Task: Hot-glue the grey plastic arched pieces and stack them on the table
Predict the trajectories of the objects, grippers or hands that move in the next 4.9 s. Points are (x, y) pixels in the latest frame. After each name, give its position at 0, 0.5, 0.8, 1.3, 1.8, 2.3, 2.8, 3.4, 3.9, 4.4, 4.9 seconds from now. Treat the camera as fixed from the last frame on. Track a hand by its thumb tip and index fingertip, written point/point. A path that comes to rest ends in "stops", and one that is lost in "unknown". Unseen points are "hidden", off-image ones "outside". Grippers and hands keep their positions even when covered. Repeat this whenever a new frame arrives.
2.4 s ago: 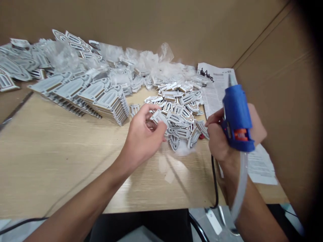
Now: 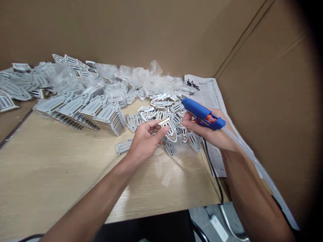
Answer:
blue hot glue gun: (202, 114) (205, 120) (198, 122) (194, 123) (193, 123) (196, 124) (198, 135) stops
grey plastic arched piece: (169, 129) (172, 124) (166, 123) (165, 124) (165, 126) (160, 123) (160, 126) (162, 128) stops
left hand: (173, 127)/(170, 130) (173, 126)/(170, 126) (176, 126)/(168, 123) (176, 130)/(169, 118) (174, 124)/(167, 122) (173, 122)/(160, 123) (170, 127)/(164, 122) (171, 136)/(168, 127) stops
right hand: (180, 122)/(185, 122) (180, 123)/(184, 124) (176, 124)/(179, 127) (174, 124)/(176, 123) (172, 125)/(178, 128) (174, 125)/(177, 130) (179, 141)/(175, 136) (180, 144)/(181, 146) (180, 144)/(178, 144) (180, 144)/(183, 145) (178, 145)/(183, 146)

